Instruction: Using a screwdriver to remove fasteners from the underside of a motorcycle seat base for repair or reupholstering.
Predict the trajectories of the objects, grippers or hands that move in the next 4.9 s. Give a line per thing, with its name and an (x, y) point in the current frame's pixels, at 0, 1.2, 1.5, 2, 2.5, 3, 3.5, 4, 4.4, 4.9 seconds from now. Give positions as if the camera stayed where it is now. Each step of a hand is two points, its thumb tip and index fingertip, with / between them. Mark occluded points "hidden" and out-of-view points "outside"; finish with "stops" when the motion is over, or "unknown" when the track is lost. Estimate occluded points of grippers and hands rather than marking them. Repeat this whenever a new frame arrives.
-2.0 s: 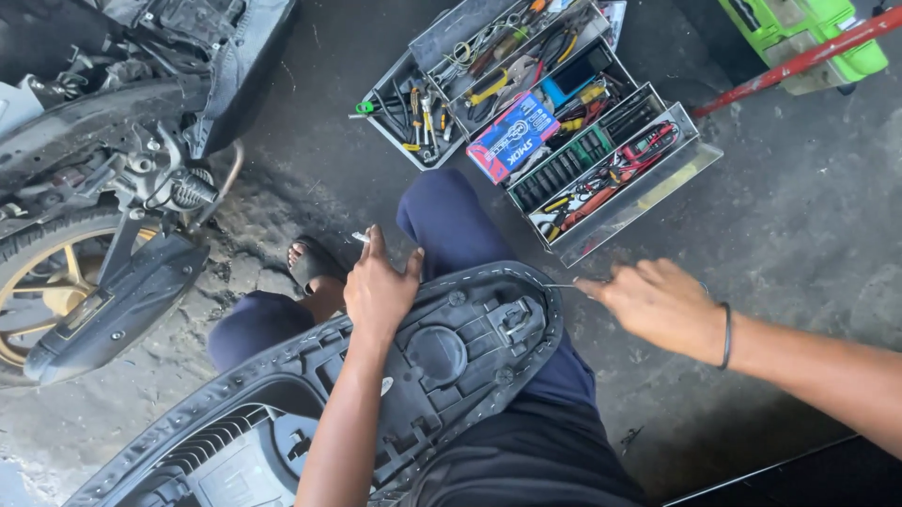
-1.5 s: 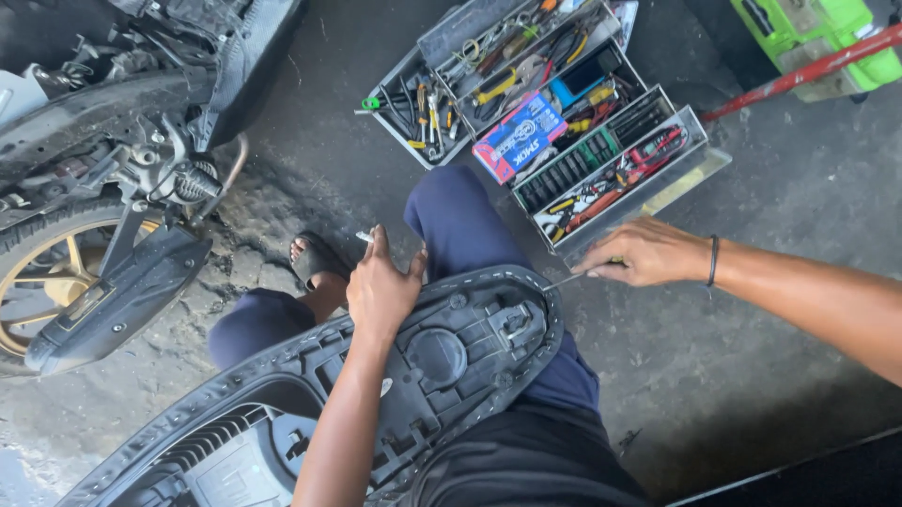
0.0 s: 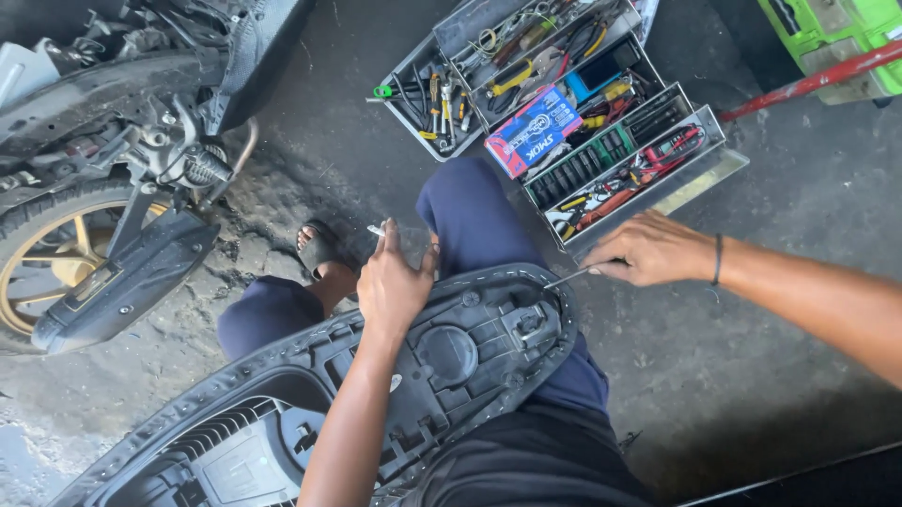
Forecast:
right hand: (592, 272)/(586, 272) (611, 287)/(607, 278) (604, 291)/(604, 285) (585, 296)/(583, 284) (596, 275)/(596, 268) (608, 286)/(617, 283) (607, 264)/(608, 257) (605, 282)/(620, 280) (595, 275)/(594, 267) (586, 260)/(607, 257)

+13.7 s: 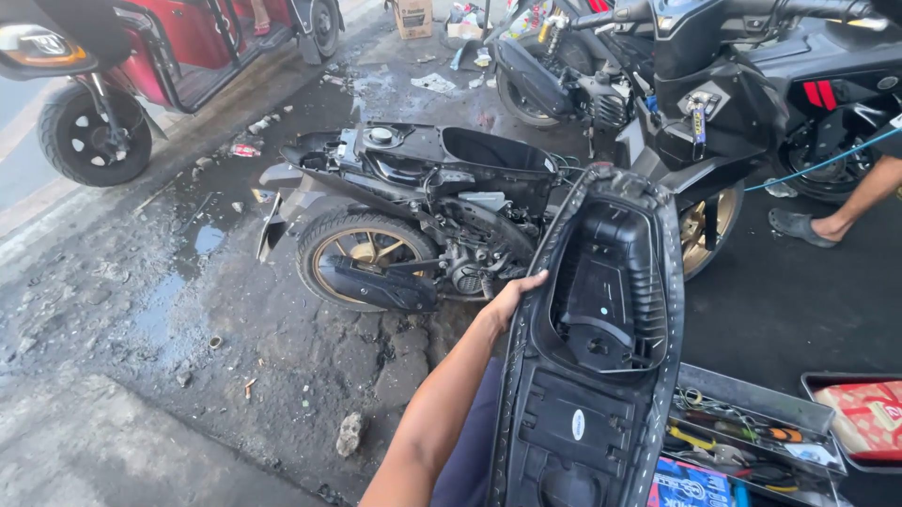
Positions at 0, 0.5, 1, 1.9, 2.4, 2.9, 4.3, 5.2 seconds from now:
black motorcycle seat: (595, 363) (598, 388) (592, 381) (555, 383) (555, 383) (558, 386) stops
left hand: (549, 277)/(554, 295) (575, 300)/(574, 317) (557, 320)/(548, 310) (520, 344)/(502, 307) (507, 337)/(497, 309) (507, 336)/(503, 314) (510, 344)/(502, 317) (513, 346)/(505, 319)

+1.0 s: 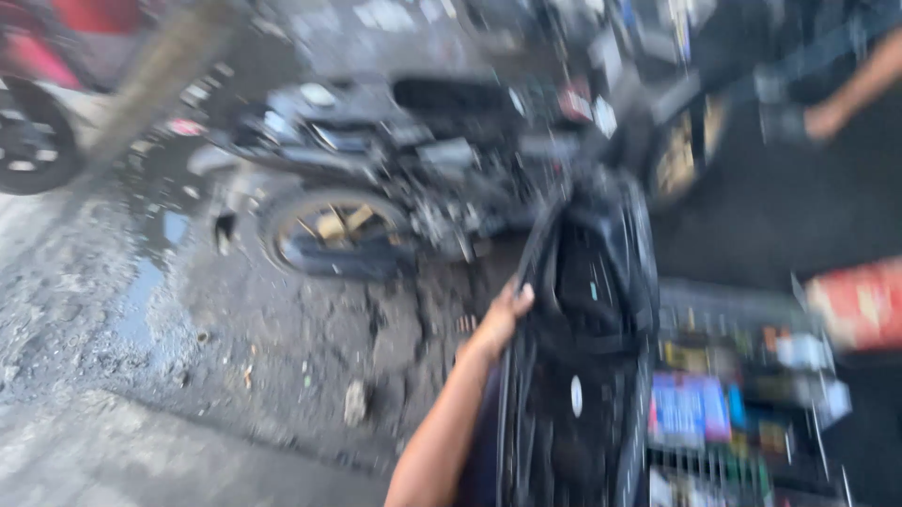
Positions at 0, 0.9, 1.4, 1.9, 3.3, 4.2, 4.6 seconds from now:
black motorcycle seat: (582, 345) (545, 352) (544, 353) (548, 354) (550, 355) (553, 357) (549, 349)
left hand: (538, 289)/(529, 275) (503, 319)/(480, 282) (488, 314)/(474, 285) (488, 312)/(482, 289) (492, 321)/(481, 292) stops

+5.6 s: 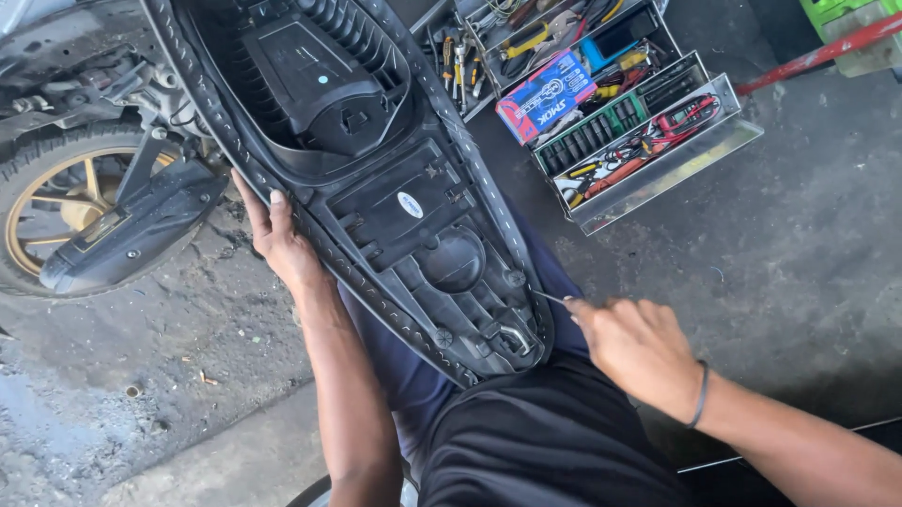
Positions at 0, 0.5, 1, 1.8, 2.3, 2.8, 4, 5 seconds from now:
yellow and black screwdriver: (567, 301) (573, 286) (568, 288) (579, 281) (563, 272) (568, 258) (556, 249) (550, 226)
left hand: (274, 187)/(231, 169) (267, 198)/(222, 181) (275, 193)/(227, 175) (277, 187)/(231, 169) (285, 185)/(236, 164) (276, 190)/(228, 172) (269, 202)/(219, 186) (282, 198)/(236, 183)
right hand: (582, 317)/(572, 315) (584, 295)/(573, 291) (584, 301)/(570, 296) (590, 288)/(574, 285) (579, 290)/(565, 286) (571, 264)/(563, 261) (564, 252)/(556, 251) (556, 235)/(555, 227)

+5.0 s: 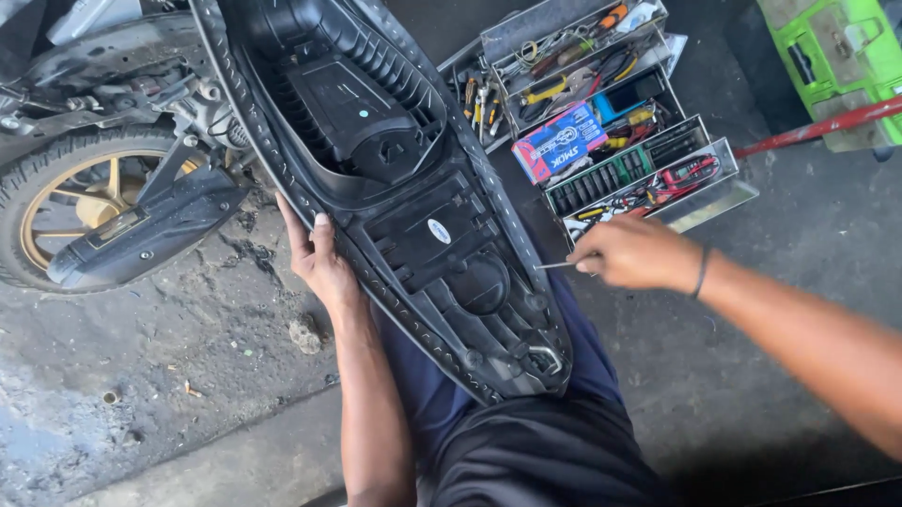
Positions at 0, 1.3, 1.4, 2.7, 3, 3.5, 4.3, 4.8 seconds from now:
black motorcycle seat: (395, 189) (395, 187) (393, 189) (406, 188) (409, 189) (410, 186) (413, 188) (415, 174)
yellow and black screwdriver: (571, 262) (571, 252) (584, 260) (581, 247) (579, 251) (578, 251) (602, 243) (552, 289)
left hand: (321, 215)/(279, 197) (319, 218)/(278, 200) (320, 218)/(279, 200) (339, 215)/(297, 198) (339, 217)/(298, 200) (341, 212)/(299, 194) (345, 210)/(302, 192) (324, 166)/(293, 132)
right hand: (577, 271)/(576, 264) (579, 261)/(570, 260) (592, 272)/(583, 268) (603, 267)/(590, 259) (596, 267)/(594, 270) (595, 266)/(589, 260) (608, 252)/(588, 255) (572, 301)/(555, 303)

